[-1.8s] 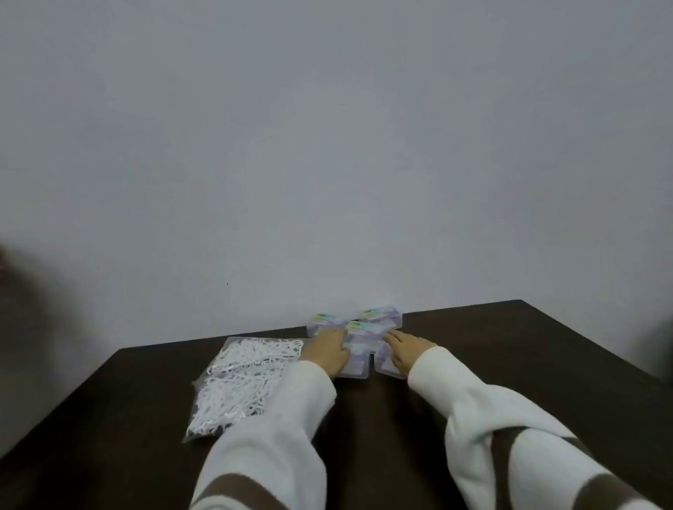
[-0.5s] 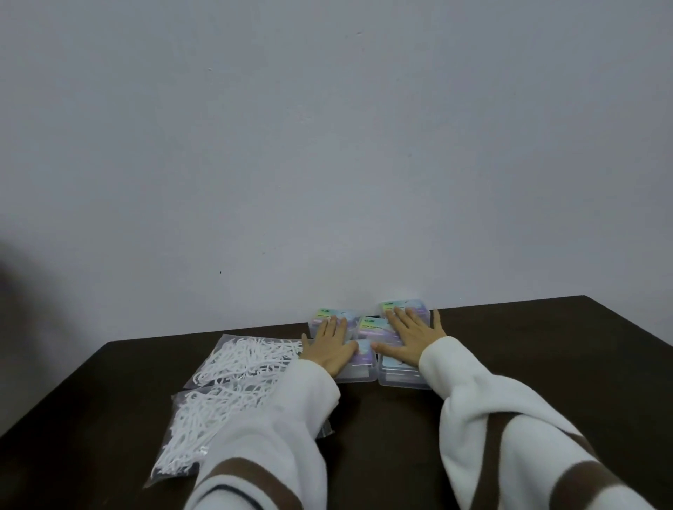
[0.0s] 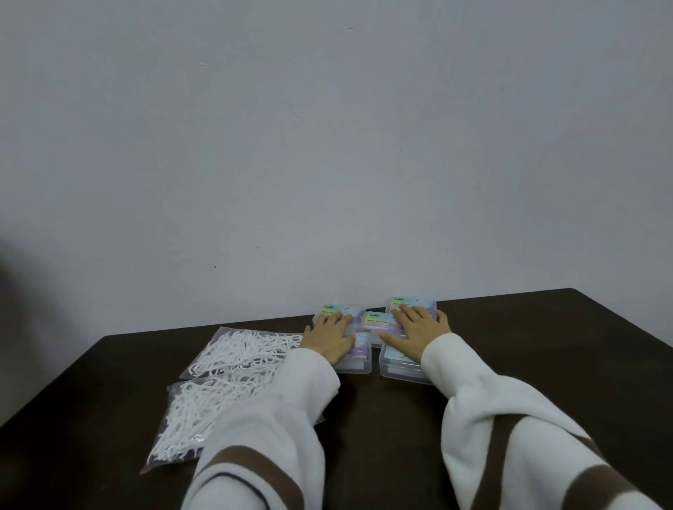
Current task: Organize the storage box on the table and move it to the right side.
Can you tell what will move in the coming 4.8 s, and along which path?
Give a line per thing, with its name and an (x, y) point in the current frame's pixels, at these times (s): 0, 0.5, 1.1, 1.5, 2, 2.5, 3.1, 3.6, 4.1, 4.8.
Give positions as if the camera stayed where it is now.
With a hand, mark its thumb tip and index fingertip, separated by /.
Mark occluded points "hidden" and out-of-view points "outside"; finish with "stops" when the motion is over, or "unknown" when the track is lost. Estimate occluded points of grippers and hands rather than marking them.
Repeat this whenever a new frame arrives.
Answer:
clear plastic box with pastel label: (354, 354) (390, 367) (389, 362) (383, 360) (383, 359) (468, 355) (516, 335) (519, 329) (519, 323) (507, 314)
clear plastic box with pastel label: (340, 313) (388, 330) (388, 325) (382, 325) (382, 324) (455, 318) (496, 301) (498, 298) (501, 292) (489, 292)
clear plastic box with pastel label: (403, 364) (474, 377) (462, 378) (445, 372) (435, 370) (522, 357) (576, 343) (579, 344) (579, 343) (592, 331)
clear plastic box with pastel label: (381, 323) (434, 336) (428, 337) (425, 335) (420, 330) (492, 326) (540, 311) (544, 309) (553, 309) (561, 303)
clear plastic box with pastel label: (412, 306) (453, 310) (450, 312) (447, 312) (427, 310) (488, 302) (531, 289) (537, 288) stops
left hand: (352, 332)/(350, 310) (398, 345)/(400, 327) (396, 339)/(397, 325) (391, 337)/(391, 323) (391, 336)/(392, 323) (475, 330)/(465, 314) (522, 307)/(511, 297) (523, 301)/(511, 291) (521, 294)/(511, 286) (501, 303)/(497, 300)
right hand: (382, 332)/(392, 304) (448, 337)/(440, 314) (424, 343)/(426, 314) (417, 338)/(429, 295) (412, 335)/(418, 308) (496, 323)/(486, 299) (548, 308)/(534, 290) (554, 313)/(555, 294) (550, 310)/(547, 300) (521, 309)/(517, 305)

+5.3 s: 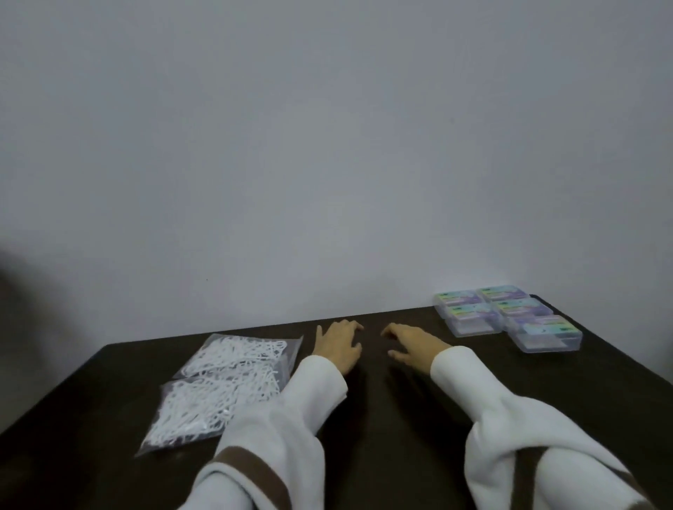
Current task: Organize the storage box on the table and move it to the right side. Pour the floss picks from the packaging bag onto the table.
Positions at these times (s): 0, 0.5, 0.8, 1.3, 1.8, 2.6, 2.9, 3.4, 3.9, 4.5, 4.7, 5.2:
fuller zip bag of floss picks: (210, 405) (262, 383) (265, 387) (256, 392) (166, 429) (217, 391) (270, 366) (341, 349) (337, 348) stops
flat zip bag of floss picks: (240, 353) (240, 353) (240, 353) (228, 352) (129, 389) (94, 409) stops
left hand: (357, 340)/(361, 323) (226, 379)/(237, 359) (206, 376)/(217, 366) (204, 378)/(206, 363) (79, 430)/(89, 411) (135, 384)/(145, 381) (205, 358)/(210, 355) (288, 347)/(296, 333) (335, 373)/(330, 356) (346, 368)/(346, 365) (343, 368)/(345, 369) (340, 369)/(340, 374)
right hand: (386, 351)/(379, 333) (281, 386)/(282, 364) (251, 382)/(262, 356) (233, 380)/(242, 359) (117, 428)/(138, 398) (172, 396)/(201, 339) (247, 382)/(253, 363) (333, 359)/(330, 344) (344, 368)/(337, 354) (349, 368)/(348, 364) (347, 366)/(347, 365) (343, 369)/(342, 376)

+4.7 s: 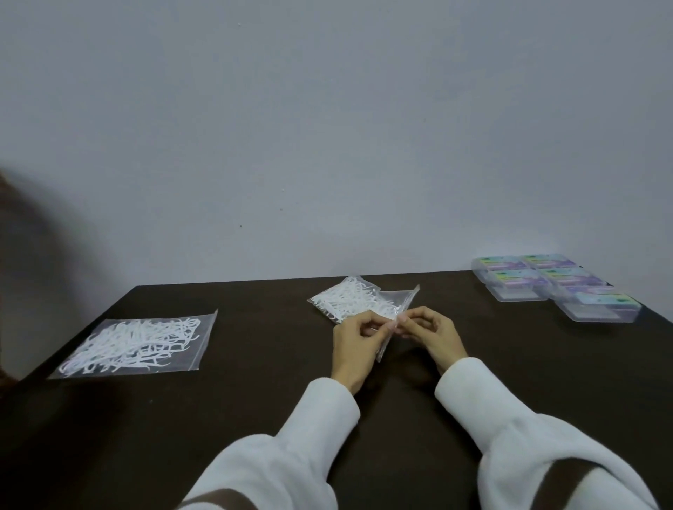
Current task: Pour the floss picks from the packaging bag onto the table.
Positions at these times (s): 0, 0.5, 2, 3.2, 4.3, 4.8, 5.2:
fuller zip bag of floss picks: (361, 306) (360, 307) (366, 309) (373, 296) (368, 310) (345, 303) (331, 298)
bunch of white floss picks: hidden hidden hidden hidden (402, 317) (409, 311) (418, 321)
left hand: (394, 321)/(395, 322) (389, 321)/(389, 326) (356, 301)/(352, 318) (371, 314)/(348, 267) (354, 321)/(344, 275) (334, 319)/(323, 276) (322, 315)/(308, 274)
right hand: (396, 319)/(396, 318) (392, 322)/(391, 329) (420, 316)/(419, 329) (426, 289)/(429, 288) (407, 324)/(406, 326) (417, 318)/(418, 323) (431, 324)/(431, 324)

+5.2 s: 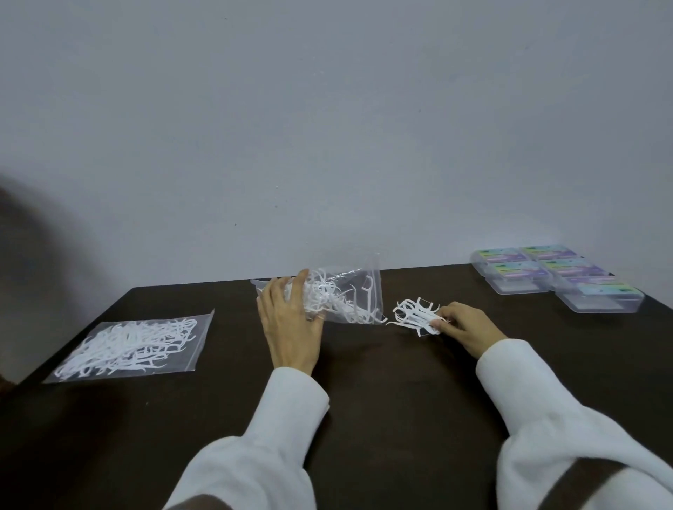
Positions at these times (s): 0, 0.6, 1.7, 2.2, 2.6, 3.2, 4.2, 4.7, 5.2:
fuller zip bag of floss picks: (328, 294) (331, 294) (365, 303) (331, 296) (325, 295) (360, 297) (375, 308) (374, 303) (333, 293)
bunch of white floss picks: (415, 317) (406, 347) stops
bunch of white floss picks: hidden hidden (405, 317) (415, 319) (409, 330) hidden hidden hidden (406, 334)
bunch of white floss picks: hidden hidden hidden hidden hidden hidden (399, 317) (405, 311) (418, 299)
left hand: (319, 312)/(304, 271) (323, 311)/(306, 270) (351, 320)/(341, 276) (324, 310)/(310, 272) (320, 307)/(303, 272) (353, 310)/(338, 269) (345, 325)/(352, 277) (345, 323)/(351, 277) (316, 317)/(305, 276)
right hand: (430, 319)/(430, 319) (422, 316)/(422, 315) (394, 328)/(399, 327) (410, 329)/(423, 333) (421, 333)/(416, 321) (399, 307)/(384, 301) (390, 331)/(391, 328) (394, 319)/(392, 319) (419, 304)/(420, 312)

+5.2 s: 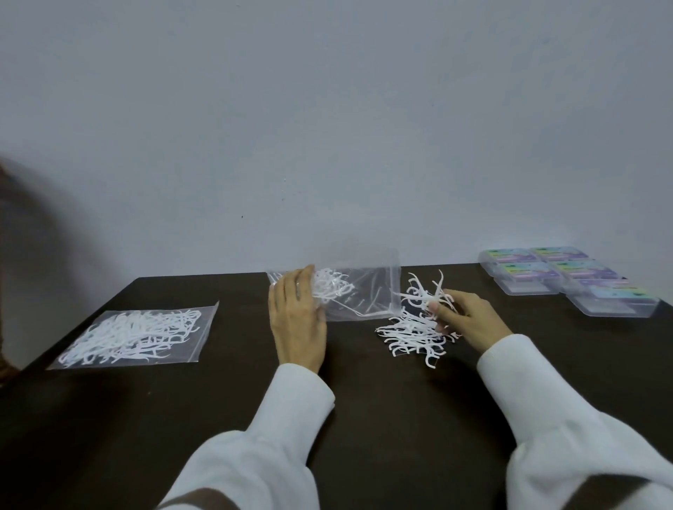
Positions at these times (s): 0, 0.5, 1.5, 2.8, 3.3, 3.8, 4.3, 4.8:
fuller zip bag of floss picks: (339, 288) (321, 281) (365, 289) (389, 308) (385, 313) (379, 310) (352, 298) (315, 283)
bunch of white floss picks: (426, 297) (419, 324) hidden hidden hidden hidden (415, 332) hidden
bunch of white floss picks: hidden hidden hidden hidden (417, 317) (424, 305) (430, 292) (423, 316)
left hand: (321, 312)/(311, 270) (310, 303)/(291, 266) (358, 293)/(353, 262) (375, 327)/(367, 294) (390, 336)/(375, 294) (374, 325)/(358, 289) (338, 307)/(324, 280) (302, 298)/(281, 274)
right hand: (426, 302)/(427, 310) (426, 329)/(423, 315) (406, 318)/(397, 300) (405, 321)/(407, 298) (404, 327)/(404, 312) (415, 309)/(416, 297) (434, 296)/(436, 293) (428, 323)/(424, 312)

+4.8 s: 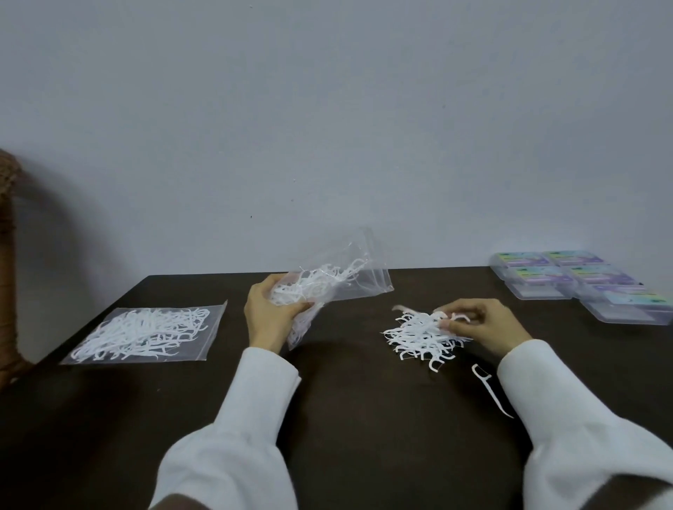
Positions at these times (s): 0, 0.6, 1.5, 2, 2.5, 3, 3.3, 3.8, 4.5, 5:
fuller zip bag of floss picks: (324, 284) (352, 289) (388, 311) (389, 316) (379, 312) (357, 301) (334, 290) (337, 282) (374, 304) (377, 317)
bunch of white floss picks: (433, 320) (428, 332) (428, 332) (428, 332) (428, 332) (428, 332) (428, 332) hidden hidden hidden
single white floss pick: (491, 390) (504, 405) hidden hidden hidden hidden hidden hidden hidden hidden
bunch of white floss picks: hidden hidden hidden (424, 321) (426, 313) (431, 305) (432, 298) (427, 326) (418, 338) hidden
left hand: (311, 299)/(290, 274) (338, 305)/(319, 278) (373, 330)/(365, 286) (376, 331)/(369, 289) (362, 325)/(353, 287) (336, 310)/(322, 280) (319, 301)/(302, 274) (325, 296)/(310, 272) (355, 311)/(320, 265) (362, 311)/(355, 278)
right hand: (438, 326)/(434, 315) (469, 380)/(469, 362) (416, 327)/(413, 298) (407, 332)/(408, 306) (412, 318)/(414, 303) (427, 305)/(430, 299) (440, 301)/(442, 298) (428, 324)/(429, 316) (427, 302)/(429, 291) (408, 327)/(413, 299)

